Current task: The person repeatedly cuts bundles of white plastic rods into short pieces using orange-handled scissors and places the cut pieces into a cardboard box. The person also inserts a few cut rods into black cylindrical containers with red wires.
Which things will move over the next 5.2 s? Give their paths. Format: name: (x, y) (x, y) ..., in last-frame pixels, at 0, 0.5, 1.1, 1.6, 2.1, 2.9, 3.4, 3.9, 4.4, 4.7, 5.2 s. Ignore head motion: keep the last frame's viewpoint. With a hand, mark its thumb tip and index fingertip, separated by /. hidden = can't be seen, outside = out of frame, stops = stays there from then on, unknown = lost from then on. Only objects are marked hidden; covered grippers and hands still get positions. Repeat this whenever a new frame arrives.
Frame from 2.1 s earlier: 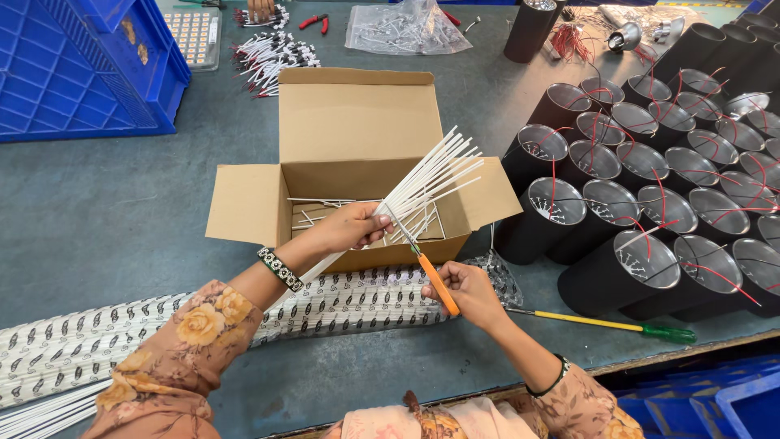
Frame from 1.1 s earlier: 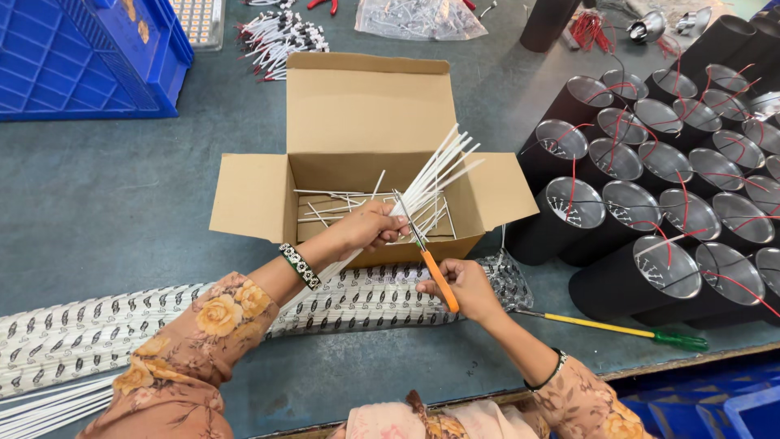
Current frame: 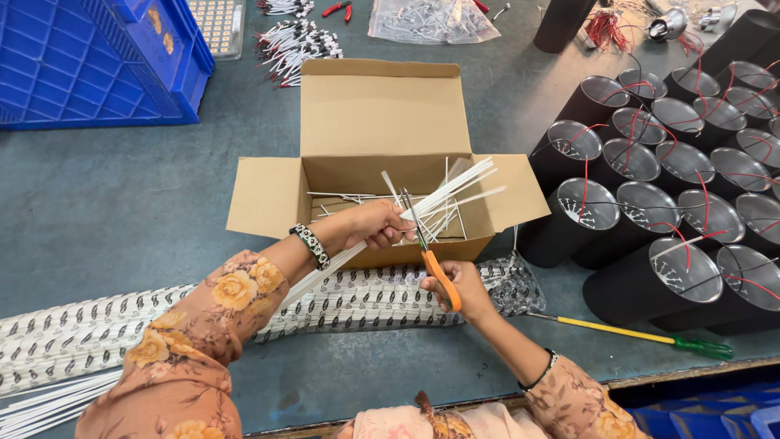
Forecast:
left hand: (414, 224)/(406, 237) (416, 229)/(410, 244) (416, 228)/(406, 241) (410, 220)/(408, 238) (413, 223)/(405, 238) (411, 226)/(403, 240) (408, 228)/(401, 239) (409, 228)/(400, 241) (408, 230)/(400, 241) (407, 230)/(400, 241) (393, 200)/(389, 219)
right hand: (420, 281)/(430, 287) (423, 282)/(430, 286) (417, 285)/(427, 286) (419, 278)/(429, 286) (421, 279)/(432, 288) (425, 273)/(429, 281) (426, 275)/(430, 280) (425, 278)/(428, 280) (424, 279)/(426, 279) (423, 278)/(427, 281) (431, 304)/(437, 295)

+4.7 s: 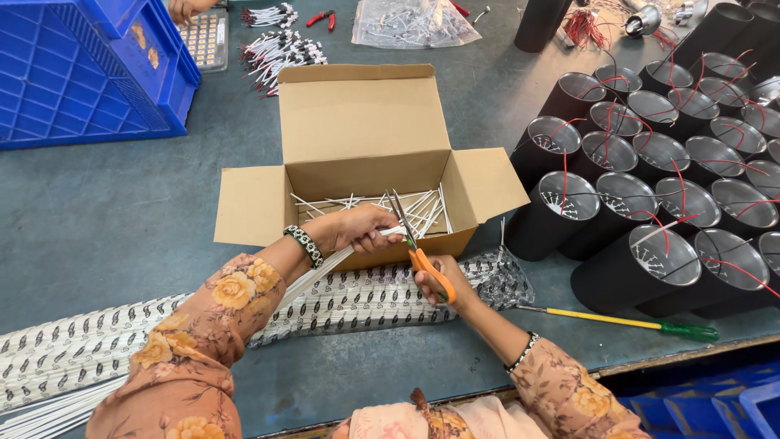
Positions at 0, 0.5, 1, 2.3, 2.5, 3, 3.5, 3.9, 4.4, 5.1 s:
orange-handled scissors: (416, 251) (422, 263) (434, 326) stops
bundle of long white plastic rods: (324, 268) (313, 267) (336, 292) (355, 315) (357, 314) (346, 310) (351, 308) (341, 301) (328, 303) (334, 300)
left hand: (395, 229)/(388, 240) (379, 200)/(375, 219) (422, 257)/(425, 223) (443, 270)/(443, 281) (444, 268)/(446, 281) (433, 261)/(431, 277) (436, 259)/(429, 264) (431, 261)/(421, 270) (406, 262)/(400, 279) (406, 260)/(400, 278)
right hand: (413, 276)/(418, 278) (423, 301)/(428, 292) (451, 284)/(449, 255) (497, 213)/(436, 167) (491, 216)/(428, 169) (447, 252)/(443, 220) (445, 246)/(438, 246) (459, 226)/(451, 226) (478, 208)/(470, 209) (487, 200)/(479, 200)

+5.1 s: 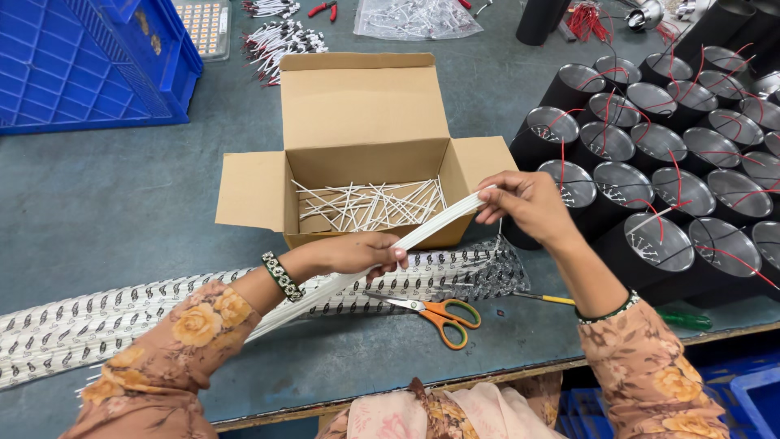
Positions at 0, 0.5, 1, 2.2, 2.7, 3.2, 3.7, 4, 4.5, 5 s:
orange-handled scissors: (431, 310) (431, 310) (431, 310) (461, 285) (408, 253) (407, 247) (410, 243) (409, 243) (400, 241) (401, 245)
bundle of long white plastic rods: (331, 288) (324, 288) (314, 269) (384, 187) (314, 271) (320, 262) (315, 254) stops
left hand: (403, 249)/(398, 267) (406, 246)/(404, 268) (397, 221)/(389, 239) (368, 209)/(351, 228) (386, 218)/(381, 238) (380, 214)/(375, 234) (381, 210)/(374, 226) (384, 211)/(375, 228) (383, 210)/(377, 228) (391, 216)/(382, 234)
right hand: (486, 190)/(477, 190) (491, 190)/(483, 190) (497, 178)/(494, 153) (462, 321)/(448, 303) (406, 283)/(403, 275) (397, 281)/(409, 278) (399, 277)/(412, 282) (398, 272)/(407, 281) (395, 275)/(407, 278) (391, 277)/(406, 281)

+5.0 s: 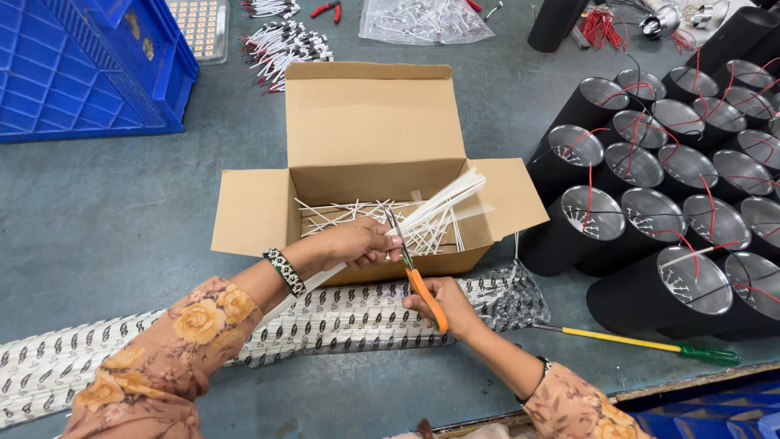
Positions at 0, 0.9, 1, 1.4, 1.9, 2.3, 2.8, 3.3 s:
bundle of long white plastic rods: (322, 277) (381, 223) (383, 224) (386, 230) (317, 274) (387, 231) (390, 241) (394, 235)
left hand: (402, 241)/(392, 260) (373, 233)/(366, 248) (371, 233)/(359, 248) (377, 245)/(365, 259) (386, 246)/(374, 260) (378, 248)/(365, 260) (379, 256)/(364, 267) (383, 246)/(367, 257)
right hand: (401, 302)/(416, 305) (399, 301)/(409, 312) (398, 303)/(408, 313) (401, 308)/(416, 317) (398, 307)/(416, 317) (395, 313)/(413, 320) (394, 311)/(418, 322) (394, 305)/(408, 310)

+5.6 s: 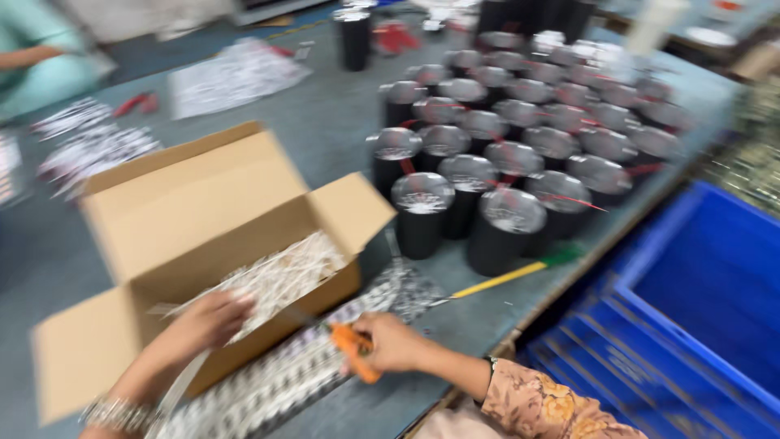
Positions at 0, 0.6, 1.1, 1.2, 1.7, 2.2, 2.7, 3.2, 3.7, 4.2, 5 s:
orange-handled scissors: (341, 335) (374, 380) stops
bundle of long white plastic rods: (185, 379) (331, 353) (331, 365) (328, 366) (314, 354) (275, 389) (251, 389) (249, 398) (279, 342) (275, 337) (275, 332)
left hand: (249, 301)/(246, 318) (333, 352)/(337, 328) (318, 368)/(328, 336) (315, 369)/(325, 337) (312, 353)/(320, 322) (315, 320)/(334, 323) (280, 342)/(306, 355) (290, 356)/(301, 369) (283, 345)/(289, 366) (273, 340)/(282, 363) (279, 328)/(286, 350)
right hand: (349, 370)/(361, 349) (372, 341)/(357, 317) (342, 374)/(322, 351) (339, 371)/(326, 356) (335, 360)/(325, 355) (331, 319)/(322, 315) (341, 268)/(333, 266) (348, 255)/(340, 252) (356, 246)/(349, 242) (356, 238)/(350, 233) (358, 227)/(352, 222)

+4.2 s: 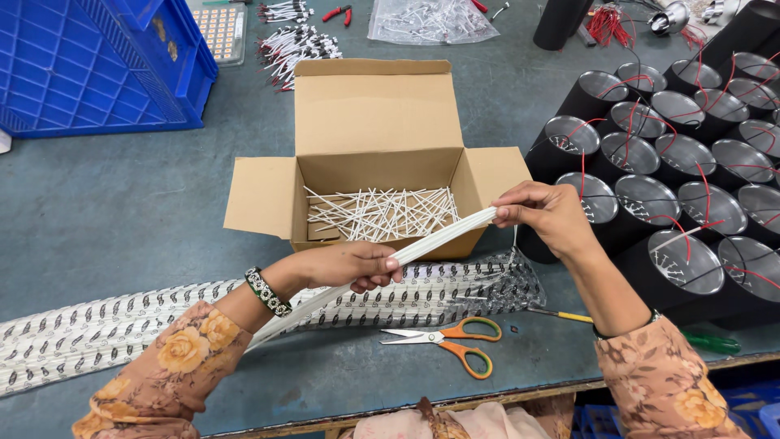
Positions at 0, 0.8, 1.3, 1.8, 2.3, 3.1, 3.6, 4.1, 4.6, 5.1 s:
orange-handled scissors: (444, 338) (444, 338) (444, 338) (451, 340) (434, 278) (416, 263) (412, 256) (410, 258) (407, 261) (404, 264)
bundle of long white plastic rods: (396, 260) (398, 256) (334, 265) (323, 267) (381, 230) (332, 274) (326, 279) (318, 282) (312, 268) (309, 270)
left hand: (397, 261)/(394, 284) (405, 254)/(401, 276) (374, 226)/(373, 243) (372, 226)/(370, 243) (392, 225)/(393, 240) (394, 226)/(392, 243) (394, 225)/(390, 239) (395, 226)/(389, 241) (394, 229)/(385, 245) (394, 236)/(384, 251)
right hand: (504, 209)/(499, 203) (511, 200)/(507, 193) (475, 325)/(477, 309) (486, 363)/(484, 337) (443, 309)/(436, 295) (408, 292)/(420, 293) (405, 281)/(415, 287) (403, 282)/(414, 292) (395, 289)/(409, 298) (395, 290)/(406, 299)

